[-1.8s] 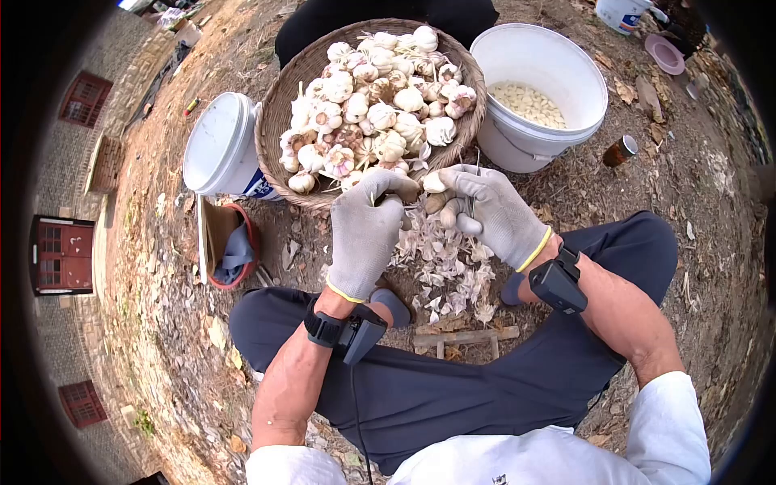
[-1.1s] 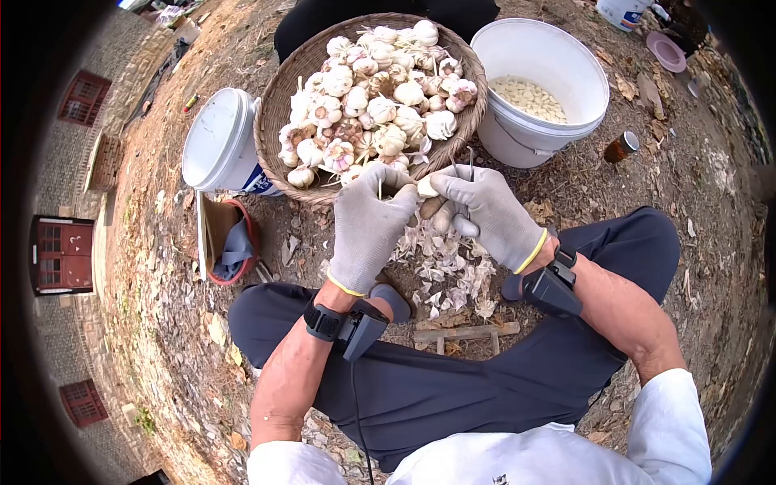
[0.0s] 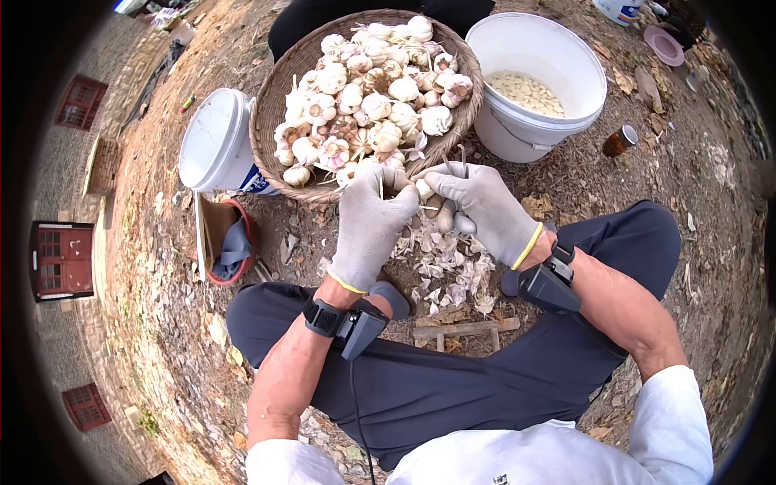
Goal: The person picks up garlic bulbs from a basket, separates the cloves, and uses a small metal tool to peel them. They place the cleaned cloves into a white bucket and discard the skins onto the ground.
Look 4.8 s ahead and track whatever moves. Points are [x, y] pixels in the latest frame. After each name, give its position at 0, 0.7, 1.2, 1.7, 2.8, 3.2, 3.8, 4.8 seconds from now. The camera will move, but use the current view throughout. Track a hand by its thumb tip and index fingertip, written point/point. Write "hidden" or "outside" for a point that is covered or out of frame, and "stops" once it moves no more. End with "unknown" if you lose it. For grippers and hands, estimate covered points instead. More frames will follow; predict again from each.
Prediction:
small metal peeling tool: [463, 166] [469, 162] [487, 140] [515, 108] [432, 170] [444, 162] [460, 155] [470, 160]
white garlic clove: [424, 188] [428, 183] [446, 156] hidden hidden hidden hidden hidden
partial garlic bulb with stem: hidden hidden hidden [380, 194] [403, 183] [404, 184] [414, 188] [413, 199]
left hand: [416, 187]/[411, 193] [400, 176]/[401, 183] [372, 165]/[376, 171] [359, 148]/[393, 167] [389, 164]/[412, 139] [394, 171]/[412, 139] [411, 186]/[422, 147] [414, 183]/[420, 180]
right hand: [430, 178]/[425, 190] [438, 167]/[428, 179] [462, 146]/[445, 158] [494, 108]/[476, 106] [408, 187]/[421, 169] [411, 187]/[415, 176] [431, 164]/[424, 161] [435, 174]/[430, 175]

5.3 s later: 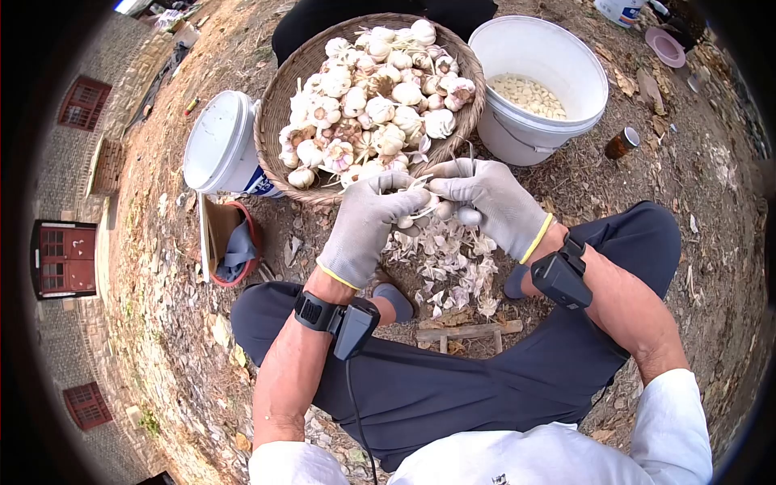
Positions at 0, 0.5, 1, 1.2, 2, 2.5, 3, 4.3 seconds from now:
small metal peeling tool: [469, 161] [450, 173] [430, 185] [430, 187] [434, 184] [444, 175] [464, 167] [437, 185]
partial garlic bulb with stem: [413, 209] [396, 209] [389, 208] [388, 210] [396, 220] [397, 216] [400, 216] [403, 187]
small garlic clove: hidden [414, 187] [408, 185] [408, 187] [422, 197] [421, 193] [433, 195] hidden
left hand: [423, 191]/[426, 191] [404, 177]/[407, 179] [396, 176]/[396, 178] [397, 177]/[396, 181] [412, 189]/[408, 190] [410, 185]/[410, 187] [414, 180]/[416, 185] [388, 161]/[404, 149]
right hand: [438, 182]/[434, 179] [435, 157]/[432, 178] [429, 200]/[441, 185] [431, 201]/[441, 187] [434, 195]/[435, 182] [422, 201]/[427, 194] [433, 194]/[434, 192] [410, 195]/[416, 189]

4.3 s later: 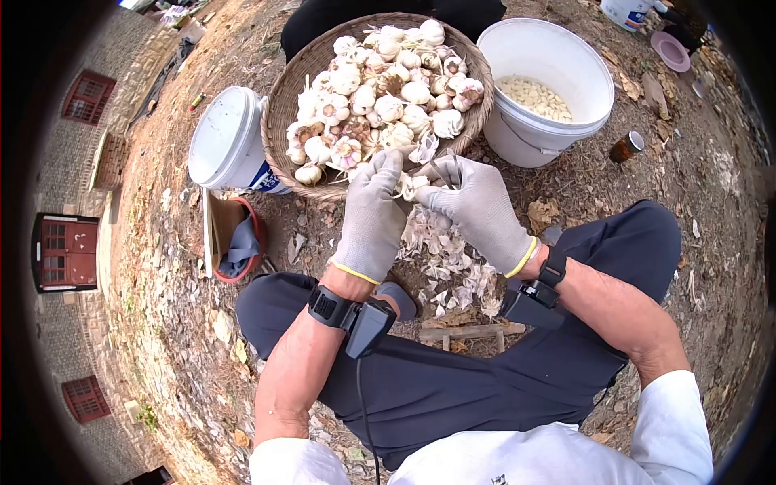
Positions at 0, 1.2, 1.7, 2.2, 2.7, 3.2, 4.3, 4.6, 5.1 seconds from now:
small metal peeling tool: [446, 184] [459, 173] [467, 171] [477, 168] [478, 158] [481, 154] [482, 156] [466, 169] [441, 192]
partial garlic bulb with stem: [412, 186] [422, 187] [428, 190] [434, 188] [434, 189] [432, 176] [424, 183] [412, 178] [418, 188]
left hand: [398, 159]/[414, 147] [413, 176]/[421, 185] [418, 177]/[426, 190] [430, 183]/[432, 199] [422, 182]/[430, 200] [413, 179]/[425, 183] [415, 177]/[421, 168] [396, 168]/[409, 162] [403, 173]/[414, 171]
right hand: [419, 193]/[425, 188] [428, 188]/[432, 187] [439, 181]/[439, 181] [446, 177]/[440, 174] [447, 171]/[444, 187] [451, 164]/[442, 179] [451, 160]/[448, 179] [441, 165]/[434, 195] [439, 211]/[447, 217]

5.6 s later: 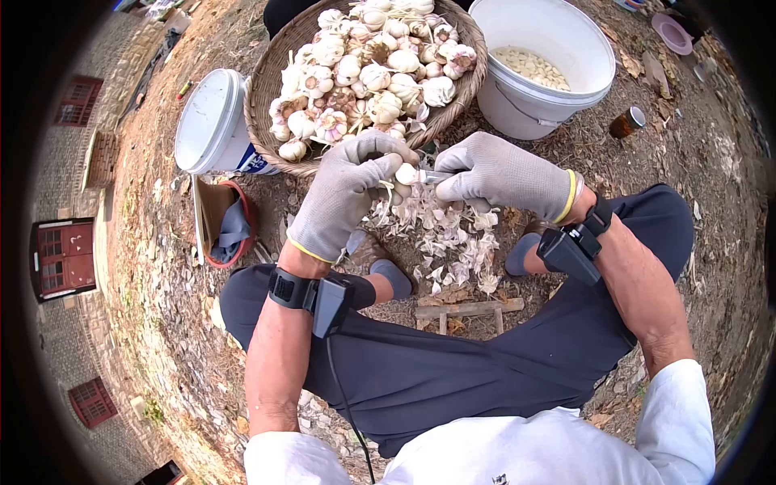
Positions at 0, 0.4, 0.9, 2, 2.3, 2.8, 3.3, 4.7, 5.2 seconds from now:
small metal peeling tool: [435, 177] [434, 168] [437, 156] [431, 164] [434, 155] [436, 162] [439, 161] [449, 129] [454, 135]
partial garlic bulb with stem: [406, 173] [407, 163] [408, 153] [395, 146] [400, 146] [410, 156] [409, 155] [422, 167] [425, 172]
left hand: [398, 153]/[410, 153] [394, 146]/[405, 140] [407, 160]/[420, 143] [382, 136]/[385, 118] [403, 153]/[405, 130] [410, 166]/[413, 143] [409, 164]/[412, 141] [430, 186]/[425, 140] [419, 186]/[425, 141]
right hand: [437, 196]/[452, 203] [437, 188]/[442, 201] [435, 170]/[437, 189] [431, 181]/[434, 197] [430, 172]/[431, 184] [433, 179]/[433, 193] [435, 175]/[433, 191] [432, 153]/[431, 161] [435, 149]/[426, 154]

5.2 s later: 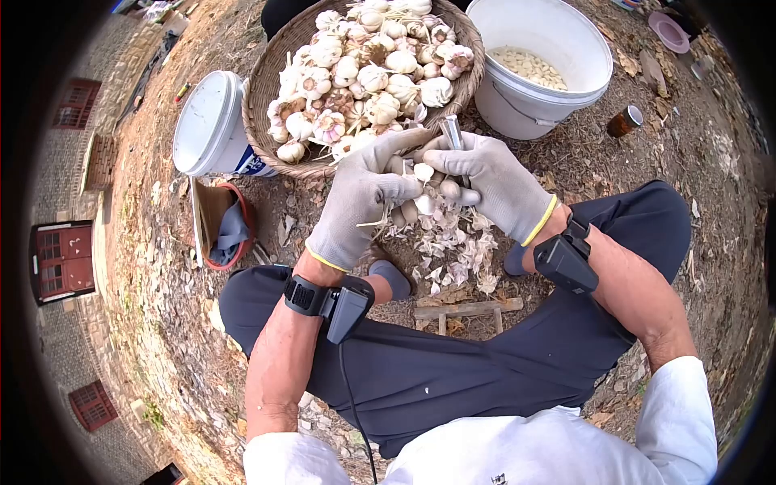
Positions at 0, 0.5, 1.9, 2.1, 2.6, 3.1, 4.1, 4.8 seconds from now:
small metal peeling tool: [452, 136] [466, 125] [470, 139] [477, 135] [490, 121] [557, 36] [500, 89] [444, 243]
partial garlic bulb with stem: [423, 172] [431, 155] [434, 151] [443, 144] [460, 129] hidden hidden hidden
left hand: [417, 186]/[423, 142] [419, 172]/[416, 164] [403, 171]/[406, 166] [397, 167]/[399, 165] [391, 163]/[379, 176] [394, 164]/[389, 160] [372, 180]/[379, 171] [384, 190]/[377, 177]
right hand: [433, 150]/[424, 155] [440, 141]/[438, 149] [443, 131]/[434, 162] [454, 122]/[438, 152] [466, 121]/[453, 125] [532, 32]/[529, 31] [476, 106]/[465, 98] [452, 256]/[448, 255]

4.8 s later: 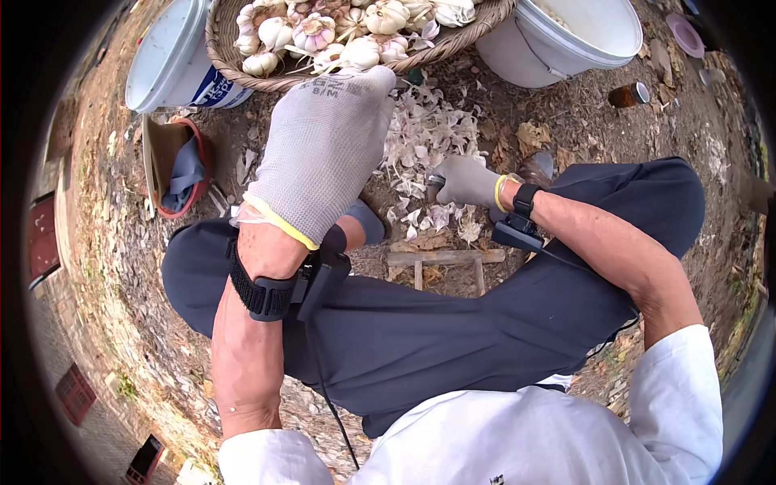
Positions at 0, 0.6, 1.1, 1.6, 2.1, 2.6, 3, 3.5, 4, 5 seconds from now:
small metal peeling tool: [434, 183] [426, 188] [419, 185] [410, 183] hidden hidden hidden [398, 176] [412, 148] [485, 127]
left hand: [387, 105]/[378, 90] [340, 131]/[334, 114] [297, 157]/[294, 135] [280, 176]/[277, 147] [273, 181]/[272, 147] [278, 180]/[276, 146] [277, 179]/[275, 146] [294, 158]/[280, 150] [334, 128]/[325, 113] [464, 127]/[457, 108]
right hand: [442, 199]/[437, 198] [436, 200]/[430, 201] [424, 191]/[422, 191] [415, 189]/[412, 183] [414, 191]/[412, 187] [414, 192]/[410, 186] [412, 191]/[410, 186] [407, 180]/[405, 178] [391, 132]/[402, 157] [460, 58]/[435, 112]

